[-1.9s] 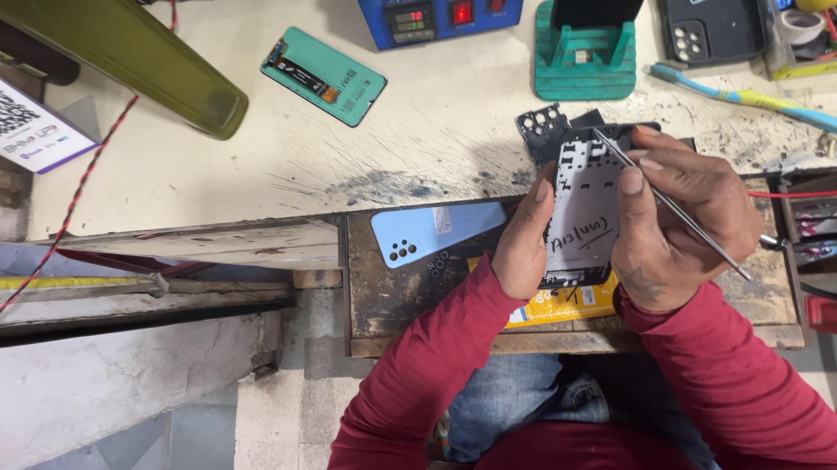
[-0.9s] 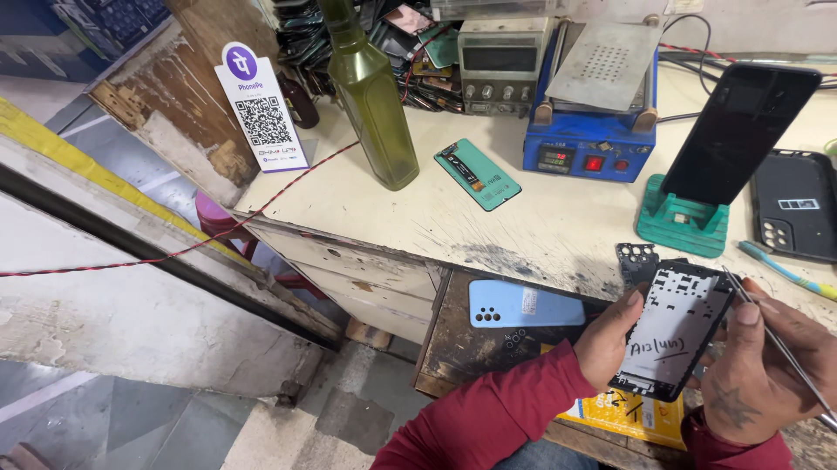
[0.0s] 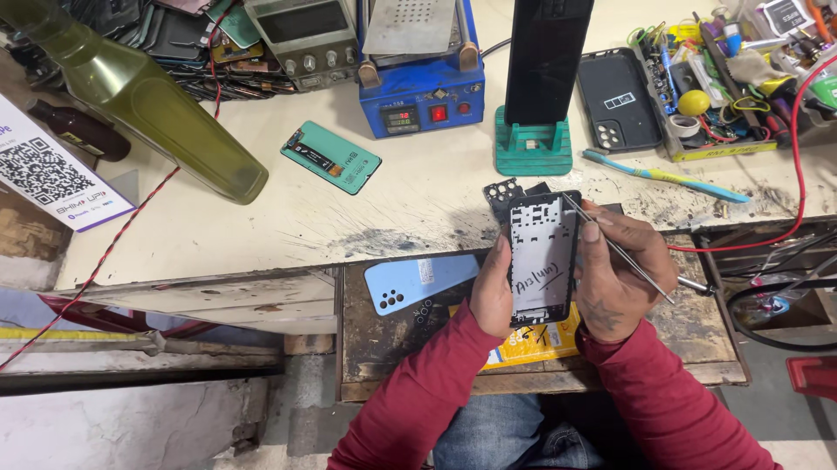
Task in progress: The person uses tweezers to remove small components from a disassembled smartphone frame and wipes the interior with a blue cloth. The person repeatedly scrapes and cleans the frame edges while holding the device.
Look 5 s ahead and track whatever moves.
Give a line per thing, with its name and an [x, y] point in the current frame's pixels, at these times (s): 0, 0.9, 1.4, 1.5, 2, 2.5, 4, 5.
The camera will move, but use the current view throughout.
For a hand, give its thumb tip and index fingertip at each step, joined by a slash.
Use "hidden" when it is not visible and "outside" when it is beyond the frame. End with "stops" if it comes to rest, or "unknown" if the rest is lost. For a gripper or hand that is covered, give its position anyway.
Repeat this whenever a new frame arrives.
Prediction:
right hand: [591, 229]/[600, 227] [581, 220]/[589, 216] [578, 221]/[585, 217] [584, 220]/[593, 217] [586, 219]/[594, 217] [587, 223]/[596, 220] stops

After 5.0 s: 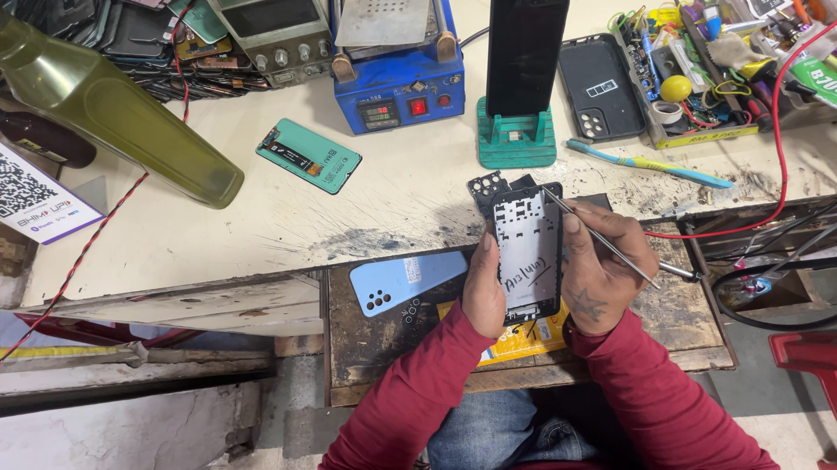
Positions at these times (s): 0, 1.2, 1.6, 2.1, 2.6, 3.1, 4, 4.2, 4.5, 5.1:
disassembled smartphone frame: [527, 253] [528, 254] [529, 254] [531, 252] [533, 249] [515, 236] [516, 240] [508, 238] [501, 233] [481, 236]
metal tweezers: [602, 239] [618, 241] [610, 239] [616, 241] [621, 250] [598, 275] [600, 286] [596, 301] [595, 315] [571, 320]
left hand: [485, 234]/[523, 213] [486, 237]/[520, 212] [488, 237]/[523, 213] [489, 237]/[525, 215] [493, 235]/[523, 208] [475, 236]/[519, 206] [474, 241]/[516, 207] [469, 243]/[509, 204] [459, 243]/[500, 201] [436, 238]/[477, 197]
right hand: [571, 219]/[583, 216] [586, 218]/[597, 219] [579, 219]/[590, 216] [584, 216]/[594, 216] [590, 223]/[602, 224] [566, 244]/[575, 246] [570, 256]/[579, 255] [564, 270]/[575, 271] [562, 284]/[571, 285] [549, 301]/[555, 294]

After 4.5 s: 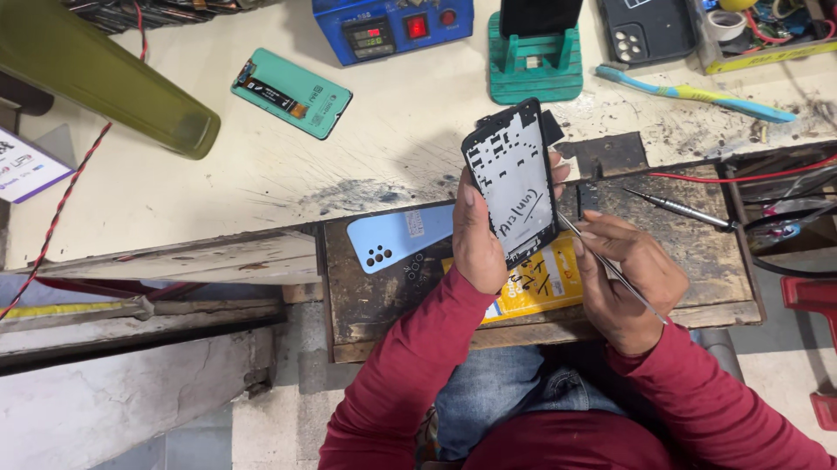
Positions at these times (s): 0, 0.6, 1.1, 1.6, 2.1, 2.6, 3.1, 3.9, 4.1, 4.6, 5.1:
disassembled smartphone frame: [513, 180] [490, 183] [498, 185] [507, 183] [514, 183] [537, 191] [544, 195] [574, 219] [579, 222] stops
metal tweezers: [612, 268] [585, 271] [600, 282] [599, 301] [595, 307] [600, 312] [602, 303] [641, 225] [647, 206] stops
left hand: [465, 192]/[512, 142] [439, 187]/[486, 138] [448, 197]/[490, 140] [450, 203]/[509, 155] [453, 190]/[532, 167] [478, 183]/[557, 180] [491, 187]/[567, 190] [521, 204]/[553, 176] [526, 208]/[556, 184] stops
right hand: [578, 234]/[588, 236] [562, 252]/[569, 245] [557, 266]/[560, 259] [559, 285]/[564, 281] [552, 299]/[558, 293] [558, 297]/[569, 296] [557, 282]/[569, 281] [579, 206]/[602, 204] [588, 188]/[604, 183] [595, 187]/[618, 186] [598, 186]/[619, 186]

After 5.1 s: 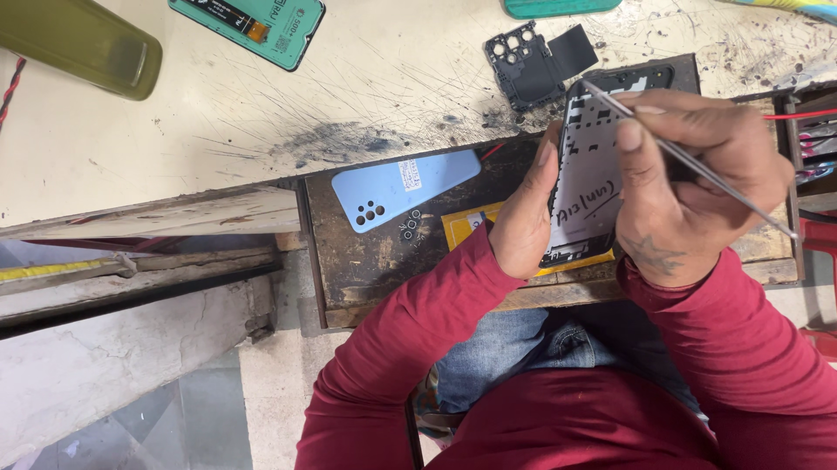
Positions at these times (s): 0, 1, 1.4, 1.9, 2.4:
disassembled smartphone frame: [602, 166] [597, 168] [592, 162] [572, 143] [566, 134]
metal tweezers: [688, 158] [671, 161] [665, 199] [620, 281] [685, 247]
left hand: [542, 150]/[576, 115] [540, 151]/[568, 115] [531, 142]/[577, 113] [504, 124]/[587, 115] [500, 128]/[568, 111]
right hand: [630, 126]/[657, 126] [609, 127]/[640, 136] [597, 173]/[621, 171] [574, 273]/[573, 261] [622, 244]/[628, 230]

